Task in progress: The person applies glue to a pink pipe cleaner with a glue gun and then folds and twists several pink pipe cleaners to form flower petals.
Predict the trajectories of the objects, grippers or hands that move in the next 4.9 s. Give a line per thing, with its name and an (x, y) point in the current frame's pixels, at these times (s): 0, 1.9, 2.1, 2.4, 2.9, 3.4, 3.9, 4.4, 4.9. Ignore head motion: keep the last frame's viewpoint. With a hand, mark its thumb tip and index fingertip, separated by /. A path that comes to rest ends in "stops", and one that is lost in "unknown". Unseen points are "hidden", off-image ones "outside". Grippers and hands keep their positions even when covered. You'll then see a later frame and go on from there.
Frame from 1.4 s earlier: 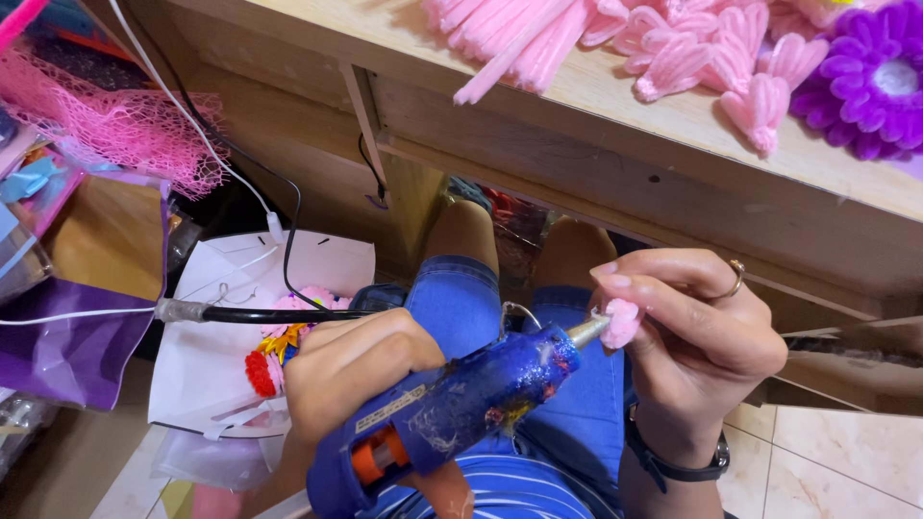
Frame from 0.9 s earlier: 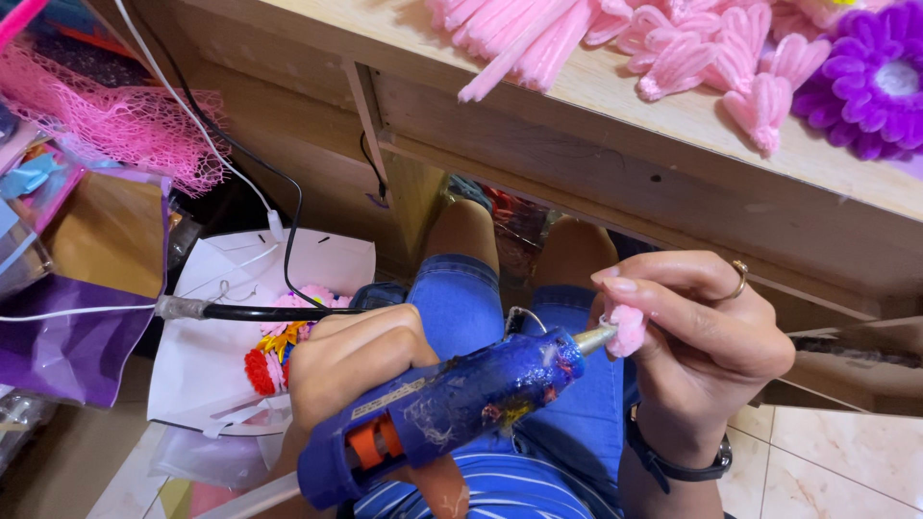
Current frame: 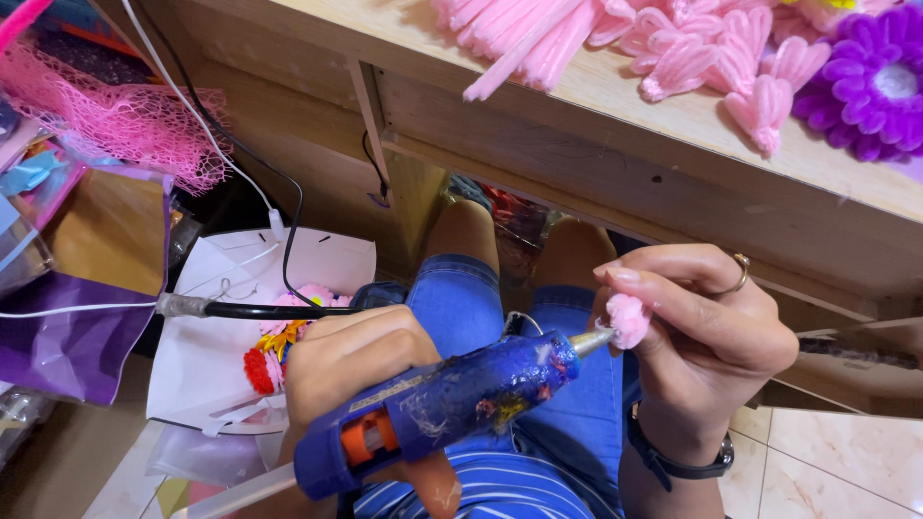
blue hot glue gun: (441, 404) (379, 2) (355, 15) stops
pink pipe cleaner petal bundle: (627, 320) (624, 284) (616, 272) (610, 274) (600, 282) (624, 247) (632, 246) (637, 251) (634, 269)
left hand: (453, 514)/(426, 398) (338, 19)/outside (508, 169)/(529, 153) (606, 300)/(607, 253) (588, 294)/(587, 272) (582, 287)/(582, 265) (589, 281)/(588, 268) (581, 288)/(592, 268) (605, 296)/(601, 237)
right hand: (609, 304)/(619, 278) (622, 279)/(628, 262) (611, 270)/(619, 254) (616, 272)/(621, 260) (611, 271)/(605, 256) (607, 277)/(665, 189) (606, 271)/(585, 256) (614, 268)/(592, 260) (618, 290)/(598, 290)

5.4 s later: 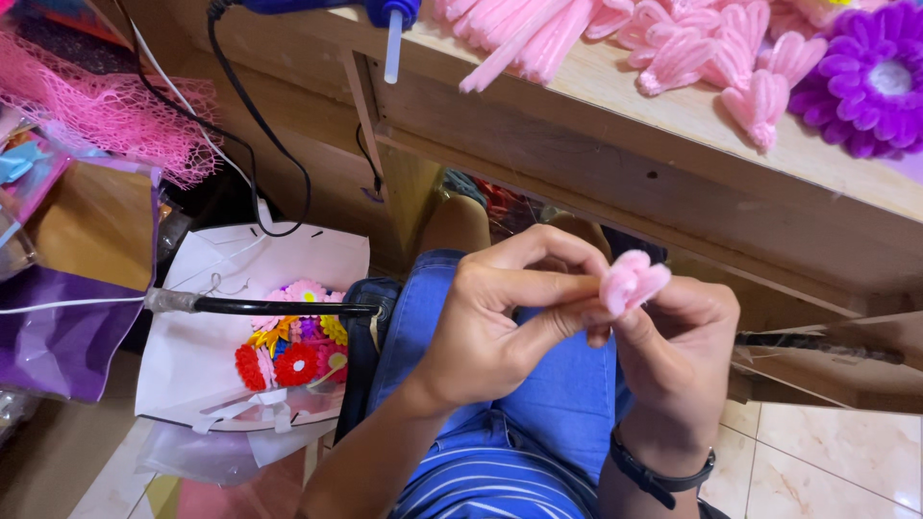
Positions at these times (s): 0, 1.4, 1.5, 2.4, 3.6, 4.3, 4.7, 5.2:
pink pipe cleaner petal bundle: (632, 283) (622, 250) (636, 251) (587, 252) (594, 285) (580, 286) (599, 275) (596, 276)
left hand: (613, 307)/(623, 300) (595, 279)/(581, 295) (612, 338)/(608, 299) (585, 288)/(609, 274) (574, 316)/(582, 272) (565, 286)/(569, 269) (583, 287)/(583, 244) (594, 281)/(621, 243)
right hand: (617, 309)/(608, 323) (603, 270)/(600, 250) (618, 262)/(597, 280) (599, 299)/(591, 267) (586, 313)/(581, 321) (581, 325)/(556, 327) (585, 303)/(569, 312) (578, 303)/(560, 293)

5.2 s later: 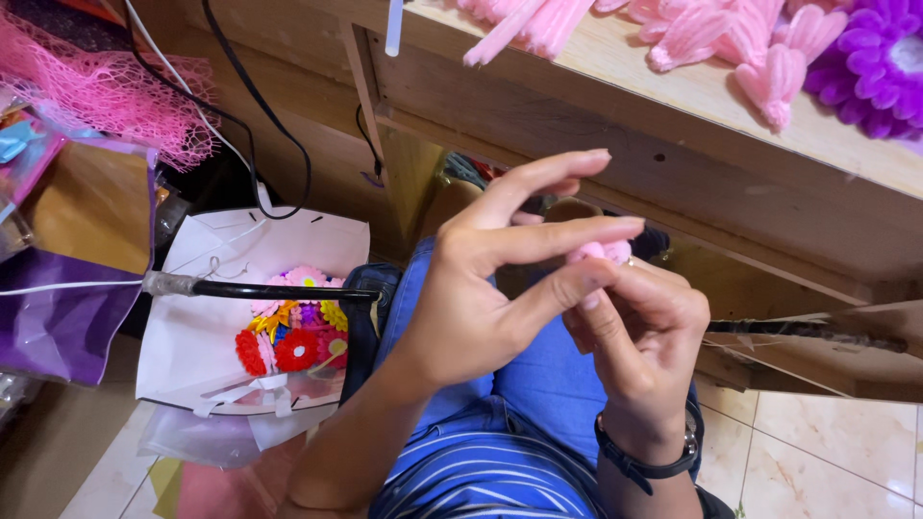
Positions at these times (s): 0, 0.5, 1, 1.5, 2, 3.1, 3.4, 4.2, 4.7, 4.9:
pink pipe cleaner petal bundle: (601, 257) (592, 253) (604, 262) (595, 258) (576, 244) (575, 245) (582, 243) (618, 249) (612, 242) (604, 249)
left hand: (600, 261)/(628, 222) (620, 280)/(645, 258) (604, 303)/(630, 265) (610, 311)/(623, 270) (588, 223)/(592, 254) (583, 228)/(594, 251) (597, 239)/(604, 271) (608, 270)/(633, 268) (584, 262)/(633, 254) (589, 255)/(627, 253)
right hand: (582, 286)/(563, 276) (598, 289)/(573, 308) (590, 300)/(578, 319) (589, 285)/(566, 290) (560, 290)/(544, 281) (582, 279)/(554, 306) (582, 291)/(571, 326) (603, 283)/(608, 341) (599, 273)/(605, 328) (591, 279)/(581, 295)

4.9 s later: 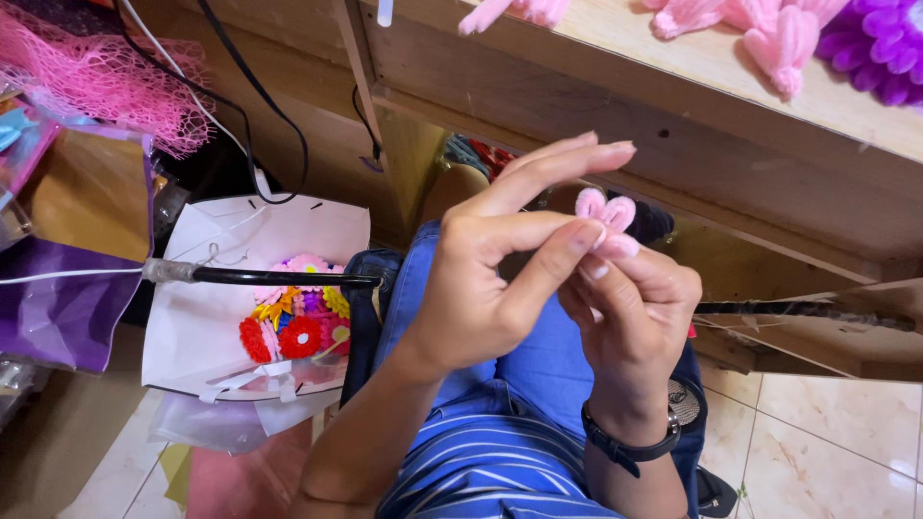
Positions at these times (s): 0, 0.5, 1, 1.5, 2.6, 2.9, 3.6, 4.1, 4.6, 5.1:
pink pipe cleaner petal bundle: (606, 223) (628, 211) (595, 214) (601, 233) (617, 222) (628, 224) (597, 218) (594, 243) (586, 251) (586, 229)
left hand: (590, 228)/(630, 227) (593, 243)/(608, 194) (581, 235)/(595, 231) (587, 258)/(603, 260) (599, 255)/(604, 252) (571, 263)/(576, 233) (601, 220)/(602, 217) (573, 251)/(590, 228) (573, 240)/(589, 227) (597, 234)/(605, 231)
right hand: (593, 256)/(583, 274) (611, 249)/(608, 302) (633, 245)/(632, 221) (617, 223)/(614, 224) (598, 251)/(590, 208) (613, 245)/(591, 254) (589, 244)/(577, 283) (598, 264)/(583, 312) (582, 272)/(576, 326) (587, 262)/(571, 313)

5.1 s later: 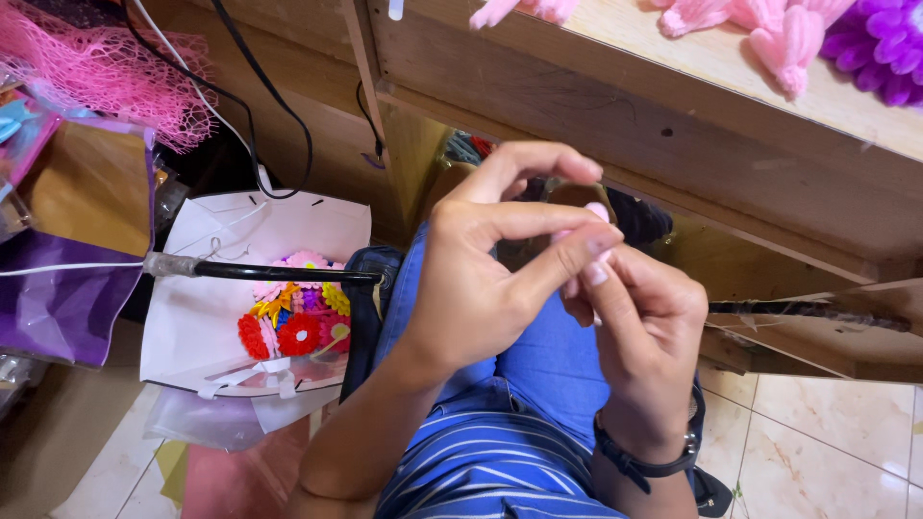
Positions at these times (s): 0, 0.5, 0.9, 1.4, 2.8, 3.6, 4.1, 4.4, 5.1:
pink pipe cleaner petal bundle: (593, 225) (606, 247) (606, 251) (578, 247) (589, 213) (595, 230) (586, 217) (579, 212) (602, 220)
left hand: (605, 229)/(612, 227) (565, 226)/(577, 204) (586, 238)/(598, 235) (581, 260)/(613, 256) (592, 227)/(595, 223) (579, 214)/(585, 223) (579, 250)/(592, 229) (575, 242)/(586, 237) (588, 249)/(587, 284)
right hand: (592, 258)/(576, 308) (608, 278)/(580, 286) (603, 280)/(570, 281) (577, 277)/(544, 254) (587, 250)/(569, 208) (588, 261)/(568, 301) (581, 255)/(558, 289) (616, 246)/(612, 228) (624, 237)/(608, 241)

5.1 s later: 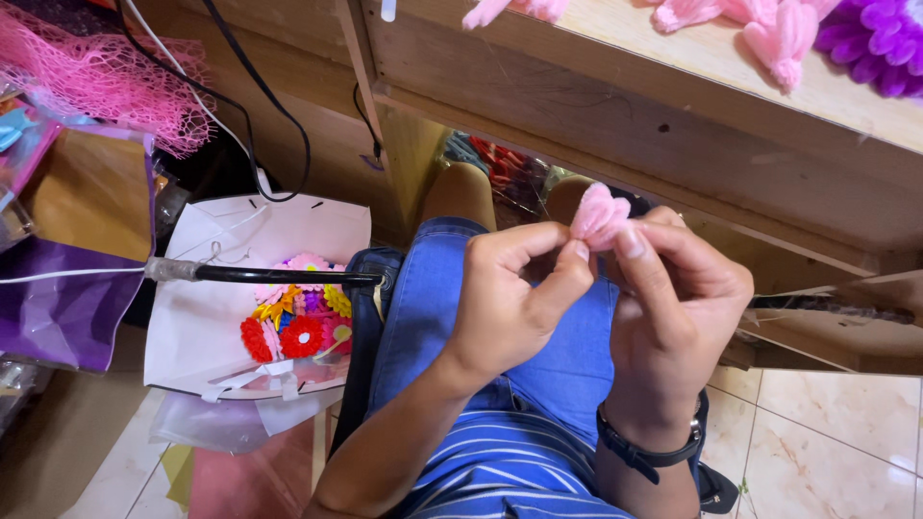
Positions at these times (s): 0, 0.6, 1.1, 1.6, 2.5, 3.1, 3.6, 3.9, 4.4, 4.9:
left hand: (585, 246)/(585, 281) (591, 247)/(573, 284) (588, 245)/(586, 267) (588, 243)/(605, 240) (574, 212)/(572, 206) (600, 237)/(601, 238) (596, 230)/(610, 220) (598, 236)/(610, 215) (618, 233)/(614, 247) (597, 228)/(616, 213)
right hand: (621, 234)/(605, 238) (627, 233)/(622, 214) (615, 230)/(591, 237) (597, 238)/(587, 199) (575, 244)/(553, 267) (598, 250)/(574, 276) (602, 256)/(584, 291) (590, 252)/(582, 207) (588, 259)/(566, 231) (604, 258)/(572, 272)

